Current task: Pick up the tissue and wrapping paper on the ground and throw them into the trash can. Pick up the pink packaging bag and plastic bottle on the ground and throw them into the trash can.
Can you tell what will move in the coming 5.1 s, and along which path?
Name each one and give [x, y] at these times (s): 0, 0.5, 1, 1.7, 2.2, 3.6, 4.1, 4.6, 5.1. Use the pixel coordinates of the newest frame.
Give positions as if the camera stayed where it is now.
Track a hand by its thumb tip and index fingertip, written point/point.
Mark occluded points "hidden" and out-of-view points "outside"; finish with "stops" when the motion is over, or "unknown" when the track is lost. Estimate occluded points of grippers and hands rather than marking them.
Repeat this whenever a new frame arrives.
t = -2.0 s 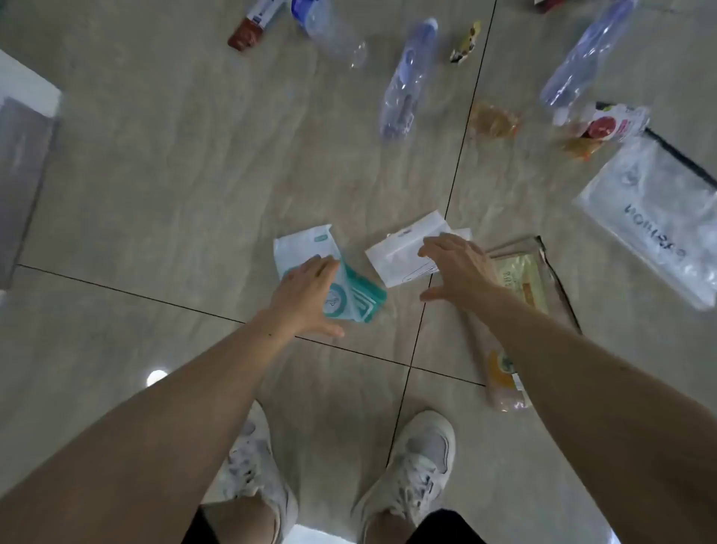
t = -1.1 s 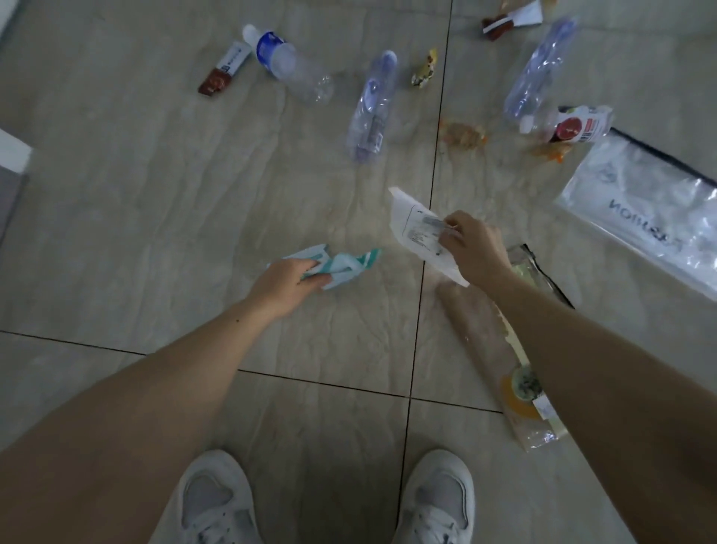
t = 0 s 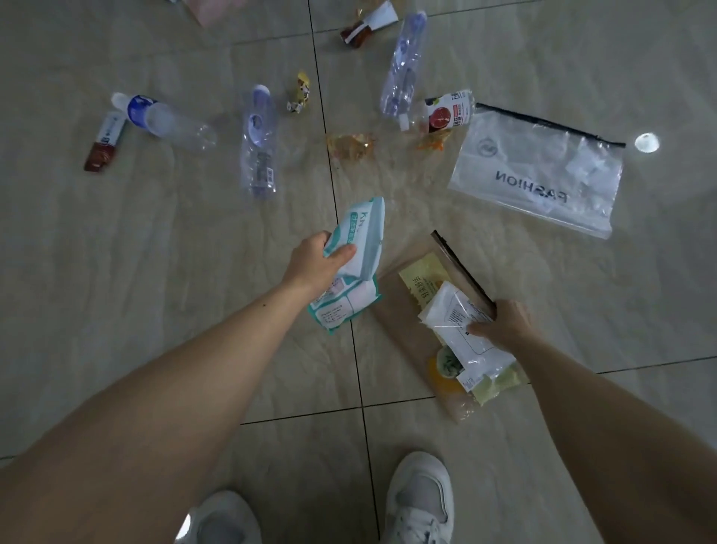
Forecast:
teal and white tissue packet: [351, 264] [220, 201] hidden outside outside outside outside stops
white printed wrapper: [465, 334] [469, 219] hidden outside outside outside outside stops
brown and yellow zip bag: [431, 320] [393, 165] hidden hidden outside outside outside stops
left hand: [353, 243]/[345, 250] [151, 86]/[162, 131] unknown
right hand: [468, 332]/[487, 323] [486, 196]/[481, 183] unknown

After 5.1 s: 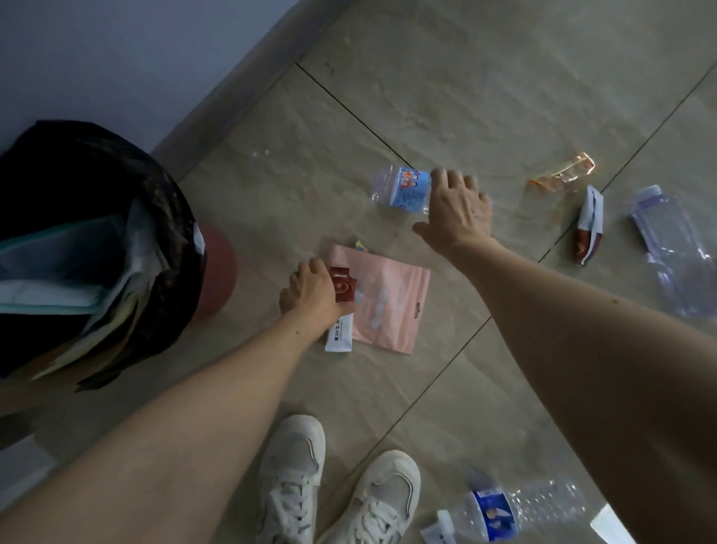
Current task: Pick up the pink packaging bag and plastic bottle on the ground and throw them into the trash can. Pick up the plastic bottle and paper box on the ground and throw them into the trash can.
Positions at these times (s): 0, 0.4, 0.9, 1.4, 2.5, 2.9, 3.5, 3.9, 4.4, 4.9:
pink packaging bag with a sachet: [379, 298] [376, 297] [369, 298] [290, 290] outside outside stops
small bottle with blue cap and light blue label: [420, 192] [426, 194] [425, 209] [401, 186] [91, 268] [108, 274] stops
white and brown sachet: [435, 534] [435, 534] [435, 534] [435, 534] [435, 534] [435, 534] [435, 534] [435, 534] [435, 534] outside
left hand: [358, 304]/[316, 269] [357, 299]/[319, 265] [344, 298]/[324, 285] [260, 274]/[231, 257] outside outside [24, 377]/[99, 340] outside outside outside/[504, 501]
right hand: [417, 225]/[436, 181] [415, 221]/[426, 171] [412, 233]/[433, 191] [338, 179]/[419, 140] outside/[81, 220] outside/[104, 237] outside/[507, 536] outside outside outside

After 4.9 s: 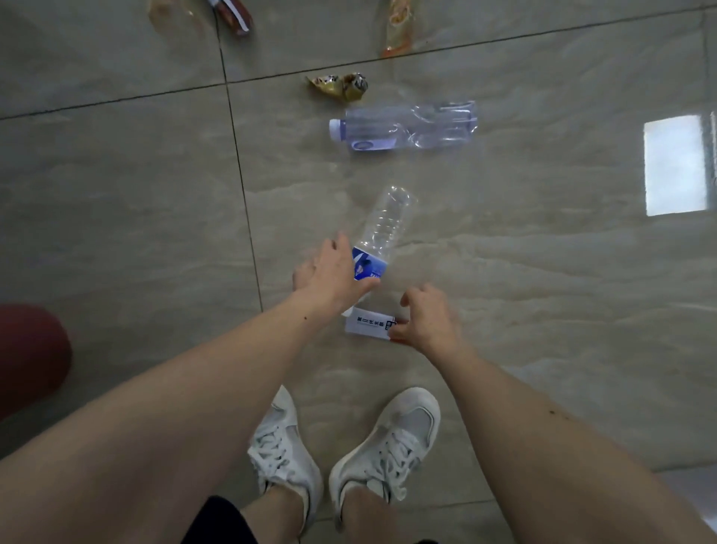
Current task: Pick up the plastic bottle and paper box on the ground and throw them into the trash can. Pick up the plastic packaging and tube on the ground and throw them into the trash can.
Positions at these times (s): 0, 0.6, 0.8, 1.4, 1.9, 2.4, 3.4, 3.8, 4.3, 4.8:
clear bottle with dark blue label: [375, 245] [343, 225] [299, 202] outside outside outside hidden hidden hidden hidden
white and brown sachet: [383, 326] [394, 301] [367, 275] outside outside outside hidden hidden hidden hidden
clear and orange plastic wrapper: [170, 13] [170, 13] [170, 13] [170, 13] [170, 13] [170, 13] [170, 13] [170, 13] [170, 13] outside
white and brown tube-like sachet: [233, 13] [233, 13] [233, 13] [233, 13] [233, 13] [233, 13] [233, 13] [233, 13] [219, 1] [238, 21]
left hand: [379, 277]/[344, 250] [346, 263]/[310, 238] [302, 239]/[254, 217] outside outside outside outside outside outside outside
right hand: [387, 330]/[403, 306] [394, 300]/[403, 296] [368, 265]/[374, 266] outside outside outside outside outside outside [238, 7]/outside

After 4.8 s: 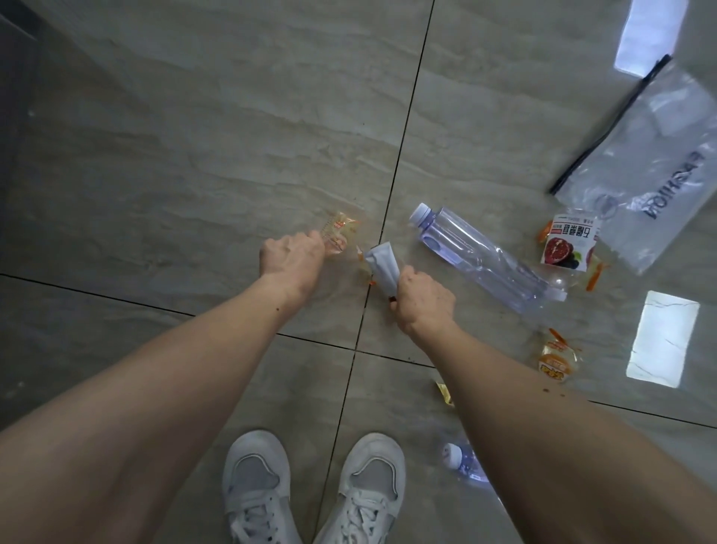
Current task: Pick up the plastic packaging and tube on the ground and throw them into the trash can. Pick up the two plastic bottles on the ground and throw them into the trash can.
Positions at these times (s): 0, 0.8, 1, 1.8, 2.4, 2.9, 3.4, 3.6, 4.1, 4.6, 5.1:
clear and orange plastic wrapper: [341, 233] outside outside outside hidden hidden hidden hidden hidden hidden hidden
white and brown tube-like sachet: [385, 275] [209, 299] [15, 436] outside outside stops
clear purple-tinted bottle: [468, 463] [468, 463] [468, 463] [468, 463] [468, 463] [468, 463] [468, 463] [468, 463] [468, 463] [521, 472] [507, 481]
clear purple-tinted bottle: [479, 259] [479, 259] [479, 259] [479, 259] [479, 259] [479, 259] [479, 259] [479, 259] [479, 259] [470, 257] [479, 281]
left hand: [300, 246]/[308, 241] outside outside outside outside unknown
right hand: [400, 296]/[407, 279] [208, 359]/[245, 327] outside/[36, 477] outside outside outside outside outside [600, 331]/[590, 292] [485, 310]/[483, 240] [505, 333]/[507, 278]

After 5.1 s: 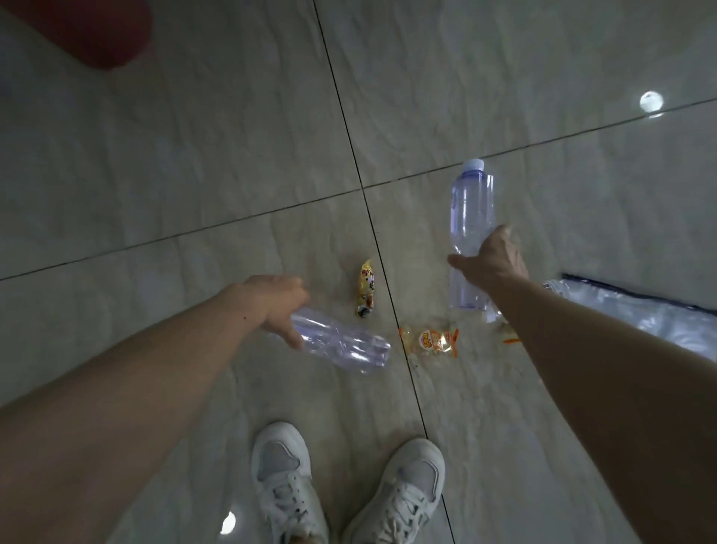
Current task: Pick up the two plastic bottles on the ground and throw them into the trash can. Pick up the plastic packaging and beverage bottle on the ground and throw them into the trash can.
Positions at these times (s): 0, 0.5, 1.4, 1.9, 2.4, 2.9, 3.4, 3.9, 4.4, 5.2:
clear purple-tinted bottle: [330, 339] [77, 199] outside outside outside outside outside outside stops
clear purple-tinted bottle: [472, 236] [379, 81] outside outside outside outside outside outside outside outside
left hand: [305, 346]/[297, 312] [72, 233]/[22, 263] outside outside outside outside outside outside outside outside
right hand: [450, 256]/[490, 240] [302, 119]/[383, 65] outside outside outside [143, 24]/[163, 69] outside/[183, 55] outside outside outside

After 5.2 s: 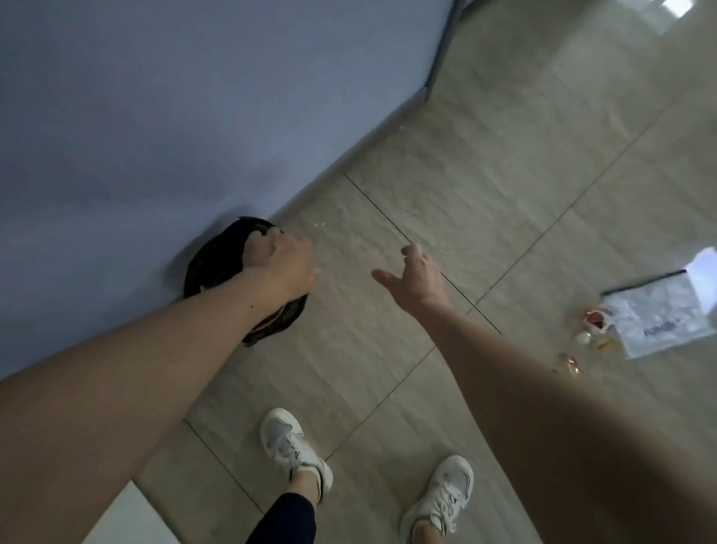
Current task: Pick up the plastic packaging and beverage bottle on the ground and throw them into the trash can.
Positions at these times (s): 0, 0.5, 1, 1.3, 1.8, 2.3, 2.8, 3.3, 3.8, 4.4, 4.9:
clear and orange plastic wrapper: [570, 365] [570, 365] [570, 365] [570, 365] [570, 365] [564, 373] [567, 370] [576, 374] [408, 425] [204, 330] [196, 284]
small beverage bottle with fruit label: [593, 323] [593, 323] [593, 323] [593, 323] [593, 323] [590, 333] [601, 330] [642, 329] [468, 339] [251, 269] [211, 259]
left hand: [318, 264]/[296, 250] [533, 363]/[510, 338] [623, 352]/[601, 334] [639, 349]/[619, 334] [597, 381]/[572, 365] [556, 373]/[555, 366] [587, 371]/[570, 379] [611, 399]/[559, 392] [426, 447]/[422, 453] [212, 331]/[213, 344] [197, 286]/[192, 302]
right hand: [375, 269]/[403, 251] [606, 417]/[608, 399] [710, 411]/[707, 397] [710, 378]/[707, 365] [632, 348]/[611, 319] [597, 343]/[584, 318] [610, 353]/[607, 327] [646, 362]/[646, 324] [472, 384]/[475, 342] [254, 307]/[275, 263] [211, 284]/[229, 242]

